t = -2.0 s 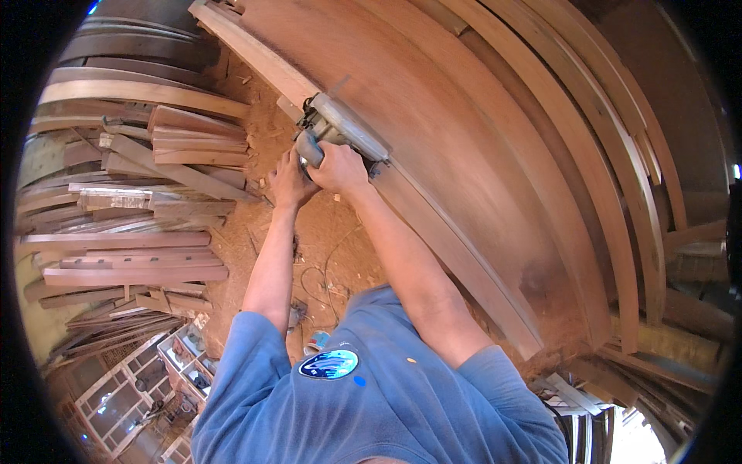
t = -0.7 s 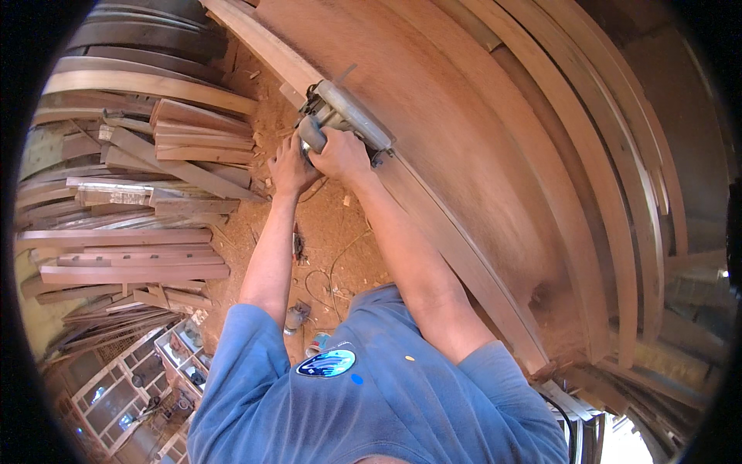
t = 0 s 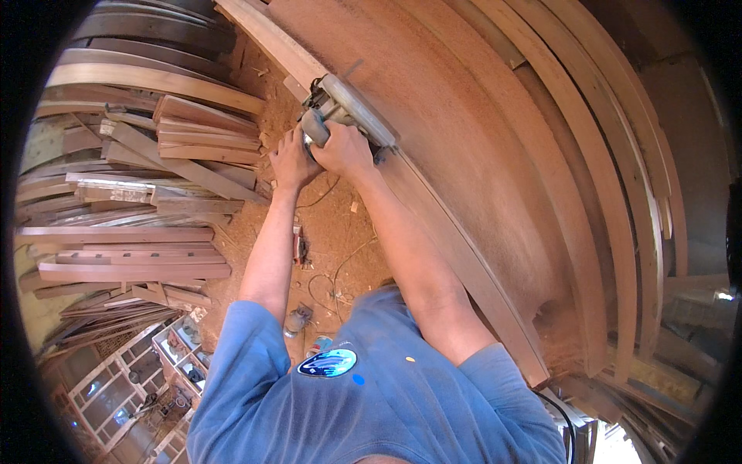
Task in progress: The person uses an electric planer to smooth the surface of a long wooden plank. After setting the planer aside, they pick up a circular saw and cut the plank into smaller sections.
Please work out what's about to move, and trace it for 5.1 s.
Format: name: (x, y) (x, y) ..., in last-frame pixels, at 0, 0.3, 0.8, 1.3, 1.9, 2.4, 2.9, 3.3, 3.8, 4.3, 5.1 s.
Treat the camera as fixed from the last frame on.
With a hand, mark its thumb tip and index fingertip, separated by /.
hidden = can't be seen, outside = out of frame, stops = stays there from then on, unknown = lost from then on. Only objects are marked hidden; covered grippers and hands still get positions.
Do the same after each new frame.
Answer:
right hand: (312, 145)/(324, 133) (312, 145)/(325, 135) (311, 144)/(324, 133) (311, 145)/(323, 133) (308, 143)/(322, 128) (306, 142)/(320, 128) (304, 139)/(320, 126) (302, 137)/(320, 126) stops

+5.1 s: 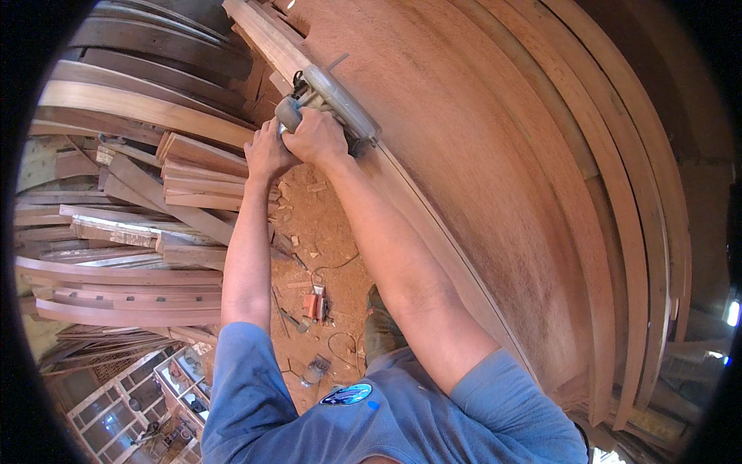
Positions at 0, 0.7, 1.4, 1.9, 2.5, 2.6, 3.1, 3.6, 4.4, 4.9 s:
left hand: (301, 156)/(279, 118) (300, 155)/(279, 114) (301, 155)/(278, 112) (302, 150)/(283, 109) (304, 145)/(286, 105) (304, 145)/(286, 105) (303, 143)/(285, 103) (300, 142)/(283, 100) stops
right hand: (282, 129)/(300, 121) (284, 128)/(297, 123) (284, 126)/(298, 122) (289, 125)/(303, 117) (298, 123)/(308, 115) (296, 123)/(306, 115) (296, 120)/(306, 113) (293, 119)/(303, 112) (290, 120)/(302, 111) (285, 122)/(299, 112)

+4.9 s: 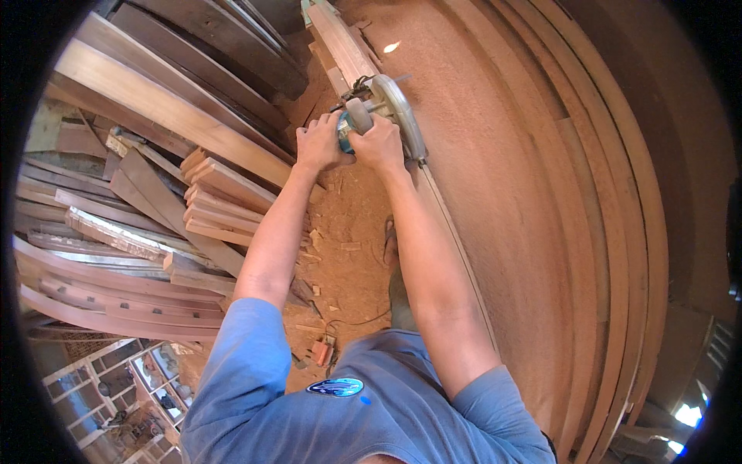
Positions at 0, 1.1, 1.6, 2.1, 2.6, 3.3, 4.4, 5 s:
right hand: (350, 130)/(363, 125) (344, 126)/(359, 124) (344, 127)/(359, 122) (345, 128)/(359, 123) (345, 127)/(359, 123) (342, 125)/(358, 123) (334, 125)/(352, 123) (333, 129)/(353, 123)

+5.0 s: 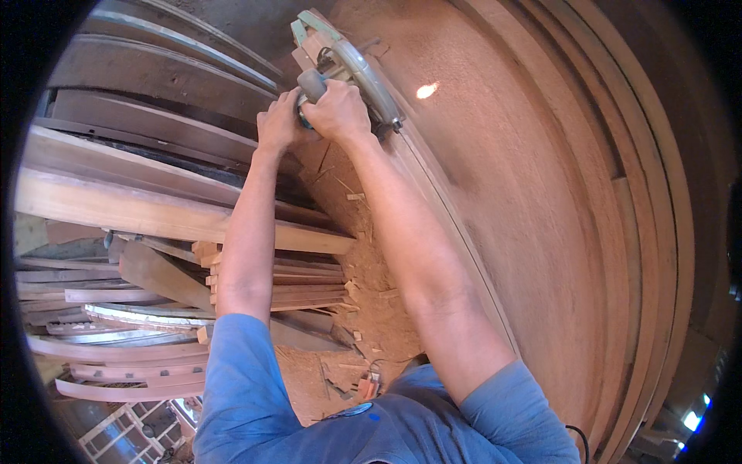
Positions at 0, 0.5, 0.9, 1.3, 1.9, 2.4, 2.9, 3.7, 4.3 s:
teal and silver circular saw: (347, 80) (347, 79) (350, 78) (353, 82) (350, 84) (355, 84) (346, 82) (348, 77) (387, 160)
left hand: (315, 134)/(300, 88) (314, 134)/(297, 86) (314, 135)/(300, 85) (314, 134)/(300, 88) (312, 121)/(304, 95) (316, 112)/(309, 86) (309, 106)/(301, 87) (307, 101)/(301, 76) (346, 191)/(338, 154)
right hand: (305, 102)/(322, 95) (303, 101)/(321, 97) (304, 100)/(322, 96) (308, 102)/(324, 98) (312, 101)/(324, 99) (317, 95)/(325, 92) (317, 94)/(324, 94) (316, 88)/(323, 86) (343, 221)/(362, 193)

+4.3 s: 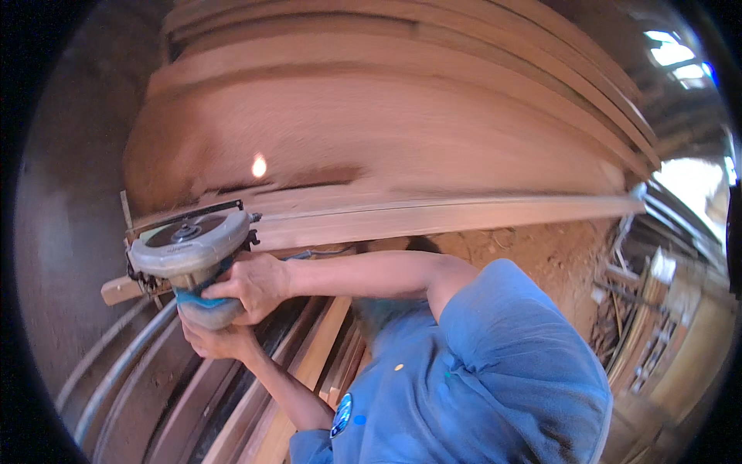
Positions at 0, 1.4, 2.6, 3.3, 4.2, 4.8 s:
teal and silver circular saw: (191, 258) (553, 377) (583, 330) (585, 333) (573, 335) (574, 333)
long wooden plank: (400, 219) (556, 215) (575, 237) (582, 232) (607, 294) hidden
left hand: (222, 298)/(183, 302) (524, 219)/(502, 223) (511, 255)/(498, 243) (509, 271)/(495, 251) (631, 449)/(642, 434) unknown
right hand: (235, 317)/(210, 294) (551, 380)/(552, 380) (583, 327)/(583, 328) (587, 328)/(584, 328) (575, 333)/(574, 329) (576, 330)/(572, 329)

